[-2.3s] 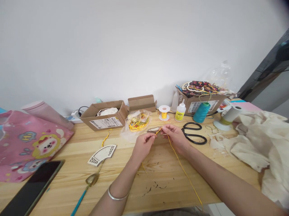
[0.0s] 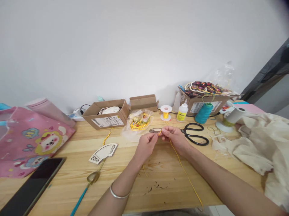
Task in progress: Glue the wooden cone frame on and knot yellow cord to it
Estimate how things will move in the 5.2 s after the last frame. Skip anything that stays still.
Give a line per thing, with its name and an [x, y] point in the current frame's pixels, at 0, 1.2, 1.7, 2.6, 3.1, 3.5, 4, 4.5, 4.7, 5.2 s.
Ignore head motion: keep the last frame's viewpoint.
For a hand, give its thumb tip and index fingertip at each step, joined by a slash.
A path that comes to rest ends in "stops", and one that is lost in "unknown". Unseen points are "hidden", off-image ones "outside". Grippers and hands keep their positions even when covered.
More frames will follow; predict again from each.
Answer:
long yellow cord: [175, 150] [177, 150] [177, 151] [187, 160] [185, 151] [188, 159] [183, 154] [181, 153] [181, 153] [182, 160]
left hand: [158, 134]/[161, 141] [159, 134]/[160, 140] [156, 131]/[159, 133] [161, 135]/[163, 134] [159, 134]/[162, 134] [159, 135]/[162, 134] [160, 136]/[162, 138] [159, 134]/[162, 137] [158, 134]/[160, 135] [159, 136]/[162, 134]
right hand: [163, 130]/[161, 133] [166, 126]/[165, 129] [165, 128]/[164, 131] [162, 134]/[160, 134] [167, 129]/[172, 136] [162, 135]/[162, 137] [162, 132]/[162, 135] [162, 132]/[162, 134] [163, 131]/[162, 133] [163, 136]/[155, 133]

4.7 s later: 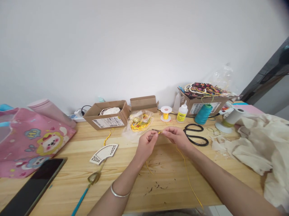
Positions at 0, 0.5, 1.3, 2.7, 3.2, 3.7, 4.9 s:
long yellow cord: [181, 154] [182, 160] [184, 160] [181, 163] [178, 162] [174, 158] [168, 158]
left hand: [159, 134]/[160, 135] [159, 137]/[163, 135] [159, 134]/[160, 133] [157, 134]/[156, 131] stops
right hand: [163, 131]/[163, 134] [163, 137]/[156, 133] [163, 135]/[160, 135] [161, 141]/[155, 133] [161, 141]/[164, 141] [166, 138]/[171, 146] [171, 136]/[171, 139]

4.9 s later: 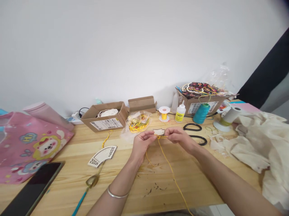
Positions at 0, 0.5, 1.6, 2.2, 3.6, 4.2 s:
wooden cone-shaped frame: [158, 133] [159, 132] [158, 130] [159, 131] [160, 142] [166, 145]
long yellow cord: [166, 158] [176, 155] [179, 159] [178, 154] stops
left hand: [157, 136]/[154, 133] [156, 136]/[154, 132] [158, 137]/[156, 134] [155, 135]/[154, 131] [159, 138]/[158, 135] [161, 138]/[160, 136]
right hand: [169, 137]/[169, 139] [166, 136]/[170, 142] [161, 135]/[156, 136] [165, 128]/[161, 128] [166, 129]/[161, 129] [167, 126]/[162, 127]

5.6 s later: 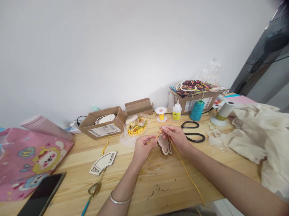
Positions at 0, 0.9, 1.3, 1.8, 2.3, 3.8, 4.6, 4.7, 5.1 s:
wooden cone-shaped frame: [165, 145] [165, 144] [165, 143] [164, 146] [163, 146] [161, 150] [162, 149] [162, 149] [162, 151]
long yellow cord: [178, 154] [178, 155] [180, 154] [187, 162] [186, 164] [173, 161] [175, 161] stops
right hand: [163, 127]/[160, 131] [162, 128]/[160, 131] [164, 126]/[162, 126] [158, 138]/[154, 136] [158, 137]/[155, 138] [159, 135]/[158, 138] stops

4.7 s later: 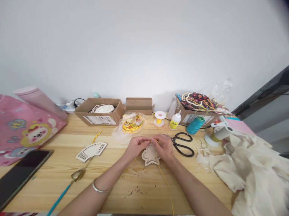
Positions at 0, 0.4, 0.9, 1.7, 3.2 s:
wooden cone-shaped frame: [151, 155] [151, 157] [151, 158] [154, 162] [153, 158]
long yellow cord: [160, 170] [161, 171] [165, 169] [170, 169] [171, 170]
left hand: [151, 142]/[151, 141] [151, 144]/[151, 143] [150, 146]/[151, 144] [153, 147]/[156, 147] [152, 144]/[153, 145]

